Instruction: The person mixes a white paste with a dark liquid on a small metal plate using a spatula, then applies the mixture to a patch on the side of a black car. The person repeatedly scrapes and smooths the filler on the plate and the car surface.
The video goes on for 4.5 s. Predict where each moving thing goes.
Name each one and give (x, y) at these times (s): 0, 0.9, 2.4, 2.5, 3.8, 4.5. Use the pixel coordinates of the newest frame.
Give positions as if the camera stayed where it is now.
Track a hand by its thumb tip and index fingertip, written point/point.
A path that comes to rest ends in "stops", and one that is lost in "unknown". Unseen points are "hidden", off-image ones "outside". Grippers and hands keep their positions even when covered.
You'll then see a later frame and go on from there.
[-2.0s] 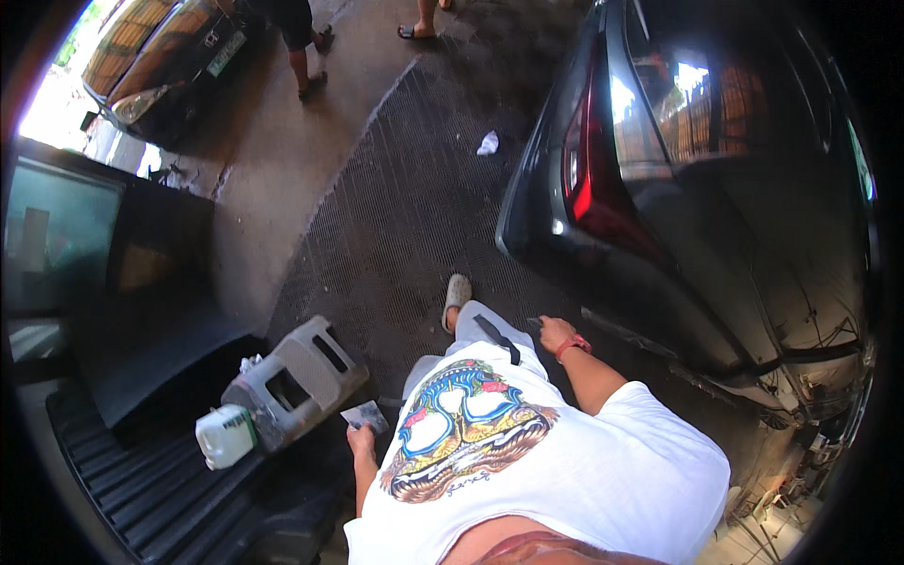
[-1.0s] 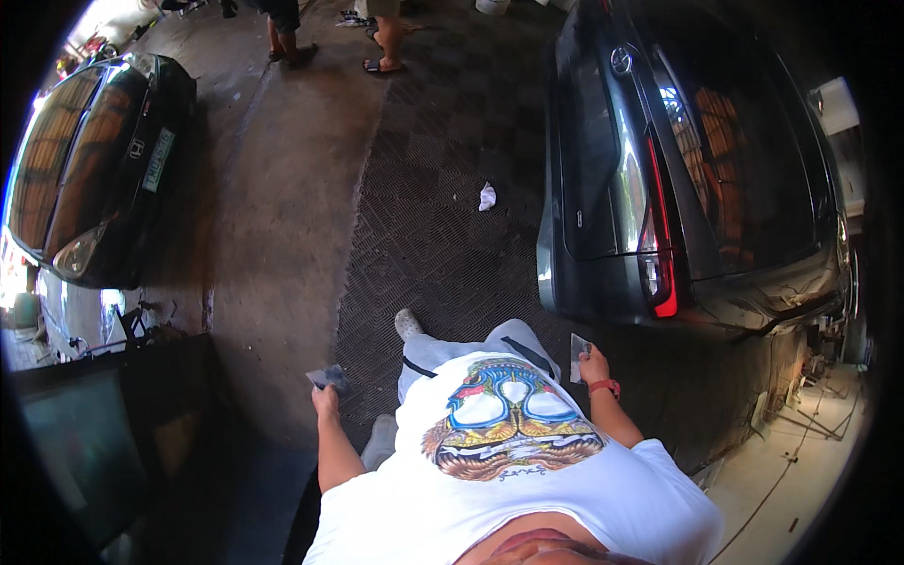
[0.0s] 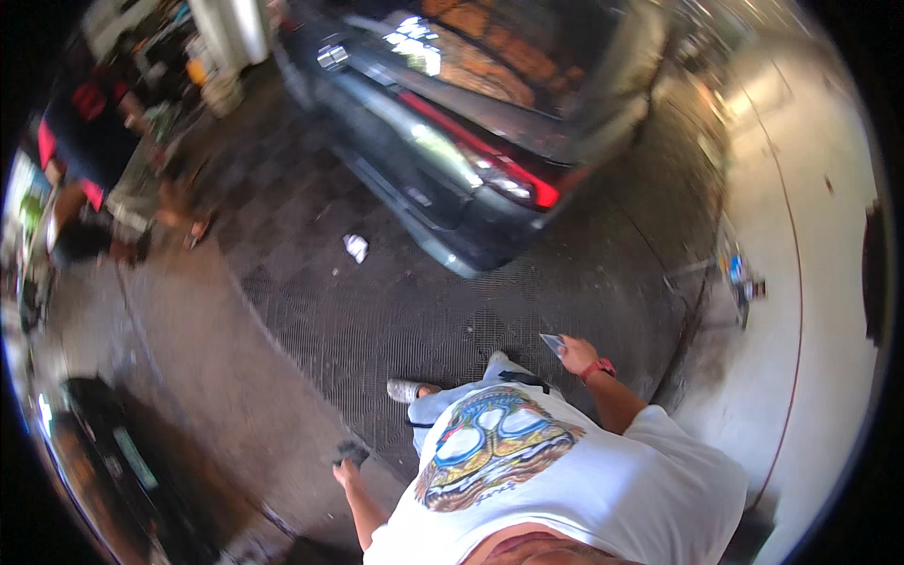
metal mixing plate with pink stain: (352, 453) (644, 300) (737, 272) (737, 274) (729, 254) (727, 274)
metal scraper plate: (552, 343) (659, 325) (738, 285) (740, 286) (699, 386) (721, 358)
left hand: (345, 453)/(340, 449) (645, 302)/(641, 296) (740, 281)/(734, 279) (740, 281)/(734, 280) (731, 257)/(726, 255) (731, 277)/(724, 274)
right hand: (560, 349)/(560, 338) (666, 325)/(662, 321) (746, 286)/(745, 289) (748, 286)/(745, 289) (702, 382)/(699, 386) (725, 357)/(722, 360)

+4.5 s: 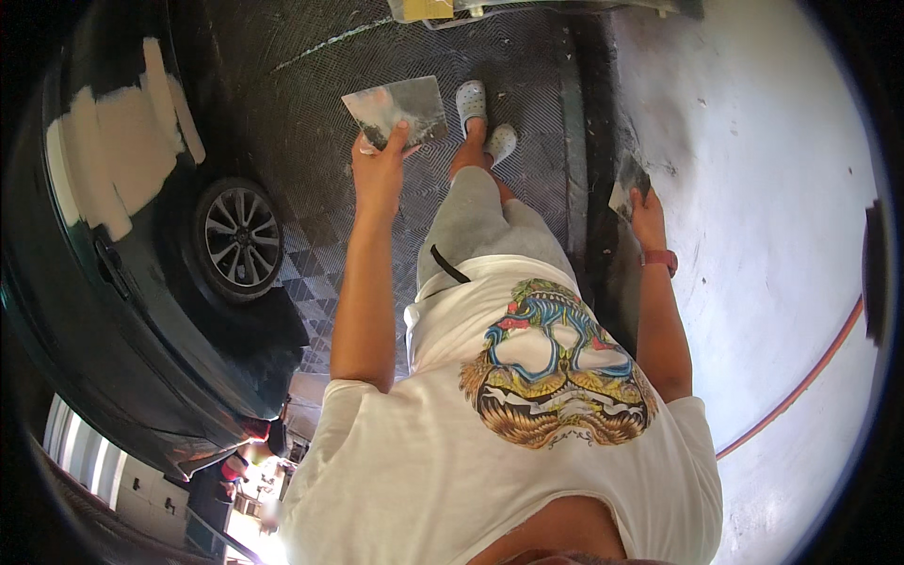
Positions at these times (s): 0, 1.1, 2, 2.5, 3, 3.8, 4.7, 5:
metal mixing plate with pink stain: (397, 113) (379, 157) (408, 260) (309, 220) (350, 240) (448, 237) (333, 179) (350, 189)
metal scraper plate: (629, 188) (588, 188) (574, 191) (588, 195) (600, 200) (566, 164) (332, 114) (356, 119)
left hand: (407, 121)/(394, 114) (384, 166)/(375, 158) (392, 260)/(397, 247) (300, 234)/(304, 224) (346, 249)/(344, 242) (437, 244)/(438, 234) (314, 205)/(317, 177) (332, 209)/(333, 179)
right hand: (633, 188)/(640, 178) (597, 191)/(603, 178) (580, 197)/(584, 193) (547, 210)/(542, 201) (605, 211)/(607, 204) (572, 166)/(578, 156) (554, 162)/(522, 166) (547, 176)/(521, 173)

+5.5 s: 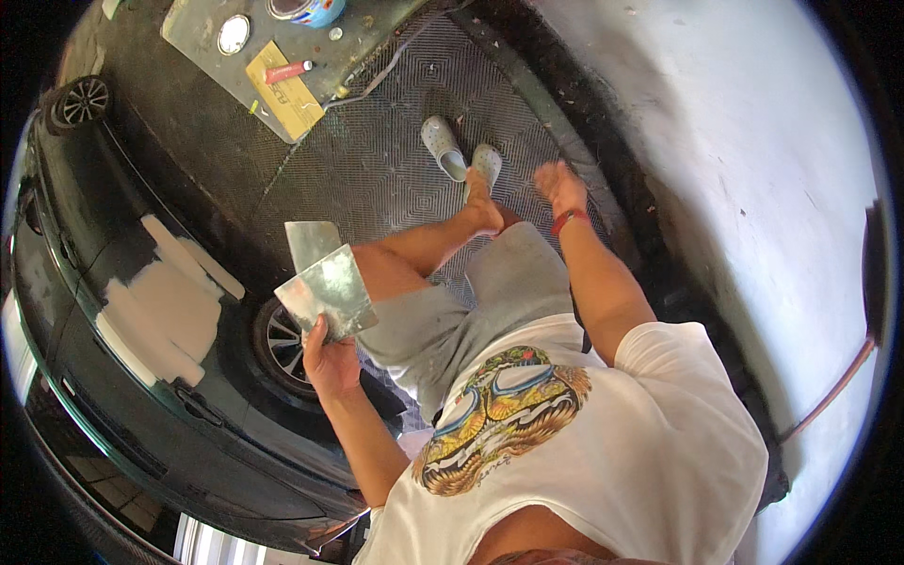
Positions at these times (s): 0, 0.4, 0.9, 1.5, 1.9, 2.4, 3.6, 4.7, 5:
metal mixing plate with pink stain: (328, 294) (361, 264) (331, 280) (257, 286) (218, 269) (169, 275) (252, 142) (276, 46) (275, 69)
metal scraper plate: (312, 242) (344, 196) (433, 144) (343, 201) (236, 216) (208, 215) hidden hidden hidden
left hand: (318, 322)/(313, 295) (348, 294)/(342, 260) (323, 305)/(317, 270) (268, 305)/(256, 286) (207, 292)/(206, 269) (162, 296)/(169, 278) (229, 161)/(249, 143) (256, 64)/(273, 50) (253, 83)/(273, 77)
right hand: (558, 163)/(548, 166) (545, 151)/(555, 126) (436, 134)/(428, 108) (357, 208)/(331, 184) (256, 238)/(274, 231) (199, 204)/(188, 178) outside outside outside

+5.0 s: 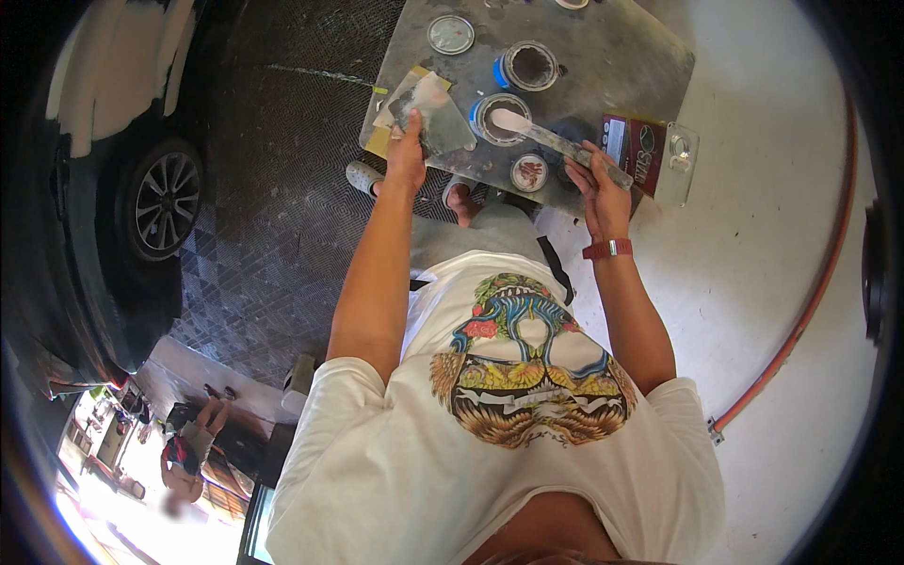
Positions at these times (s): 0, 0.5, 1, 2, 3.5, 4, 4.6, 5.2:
metal mixing plate with pink stain: (429, 116) (477, 98) (485, 110) (445, 120) (503, 111) (508, 125) (461, 106) (325, 145)
metal scraper plate: hidden (443, 64) (444, 85) hidden (461, 75) (466, 77) (453, 131) (421, 269)
long narrow spatula: (561, 145) (583, 192) (538, 185) (546, 128) (577, 188) (568, 128) (550, 130) (550, 130)
left hand: (414, 109)/(419, 106) (466, 95)/(450, 90) (466, 95)/(472, 87) (421, 115)/(422, 107) (486, 108)/(473, 100) (477, 112)/(479, 104) (426, 101)/(435, 77) (291, 166)/(300, 125)
right hand: (597, 154)/(586, 146) (615, 237)/(611, 218) (560, 253)/(549, 233) (561, 127)/(554, 122) (610, 243)/(607, 220) (567, 124)/(552, 129) (583, 84)/(547, 34) (477, 286)/(385, 314)

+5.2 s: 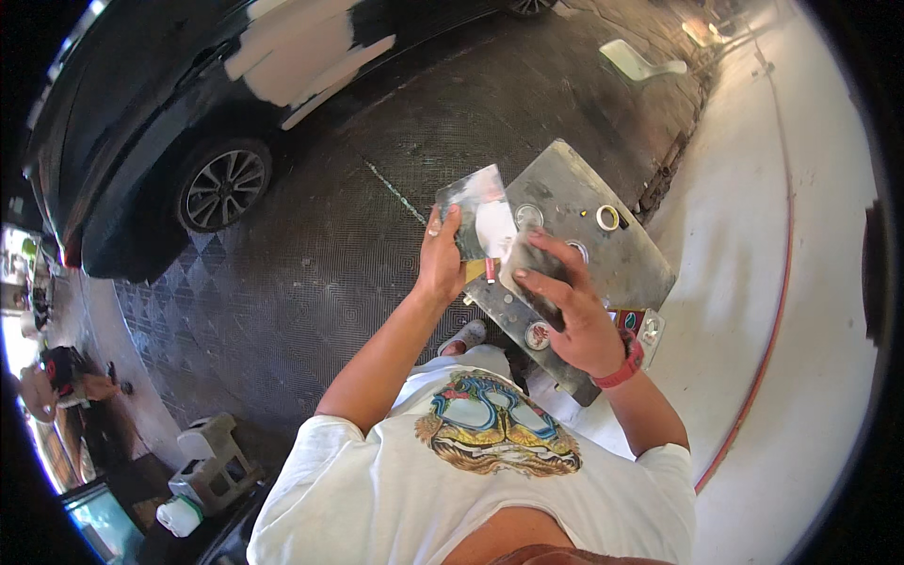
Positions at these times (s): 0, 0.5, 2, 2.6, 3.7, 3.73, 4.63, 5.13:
metal mixing plate with pink stain: (476, 213) (343, 257) (258, 314) (245, 314) (293, 351) (289, 342) (415, 269) (506, 271)
metal scraper plate: (534, 271) (418, 278) (281, 314) (279, 344) (357, 288) (366, 318) (483, 276) (534, 235)
left hand: (456, 209)/(465, 196) (319, 260)/(328, 240) (237, 319)/(242, 298) (225, 322)/(225, 307) (254, 327)/(270, 301) (259, 329)/(276, 303) (395, 259)/(408, 248) (487, 251)/(498, 251)
right hand: (542, 312)/(521, 273) (413, 298)/(412, 254) (303, 339)/(264, 306) (299, 367)/(271, 363) (358, 311)/(365, 268) (368, 317)/(376, 276) (486, 306)/(477, 274) (536, 258)/(534, 250)

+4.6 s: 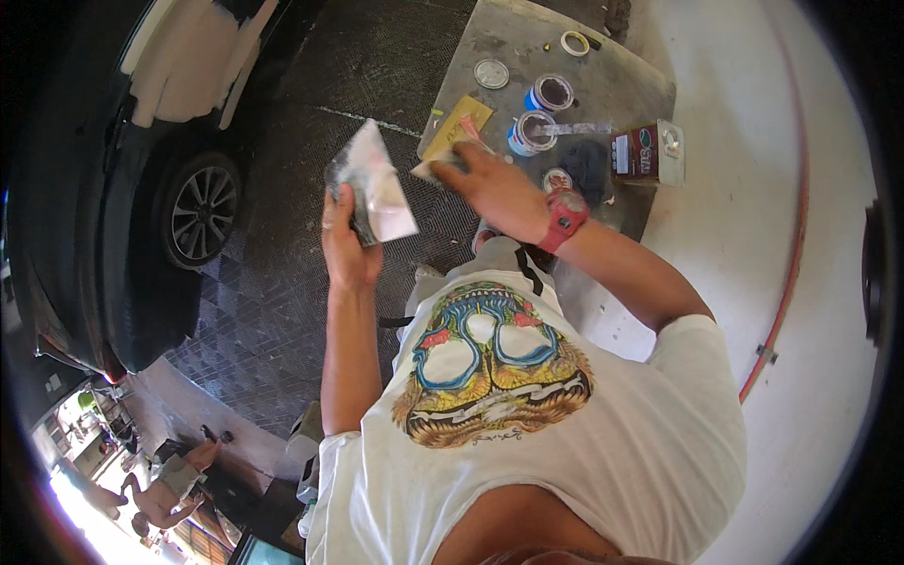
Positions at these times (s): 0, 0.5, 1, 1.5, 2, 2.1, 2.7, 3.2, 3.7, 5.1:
metal mixing plate with pink stain: (371, 184) (473, 140) (414, 165) (457, 151) (484, 130) (487, 127) (534, 109) (533, 104) (536, 109) (349, 197)
metal scraper plate: (446, 155) (488, 90) (382, 174) (421, 151) (464, 117) (472, 110) (520, 77) (510, 73) (527, 66) (410, 163)
long narrow spatula: (572, 129) (572, 129) (566, 134) (558, 135) (573, 134) (579, 134) (605, 145) (616, 148) (578, 128) (536, 161)
left hand: (344, 186)/(355, 167) (439, 128)/(456, 123) (389, 166)/(402, 160) (435, 145)/(442, 143) (466, 123)/(467, 124) (471, 120)/(470, 120) (517, 96)/(523, 97) (520, 95)/(520, 94) (517, 99)/(525, 98) (320, 200)/(330, 173)
right hand: (467, 185)/(438, 156) (500, 113)/(496, 105) (585, 130)/(582, 135) (568, 128)/(563, 128) (595, 131)/(586, 129) (609, 132)/(599, 130) (640, 194)/(636, 177) (656, 185)/(649, 168) (585, 122)/(586, 127) (453, 163)/(388, 147)

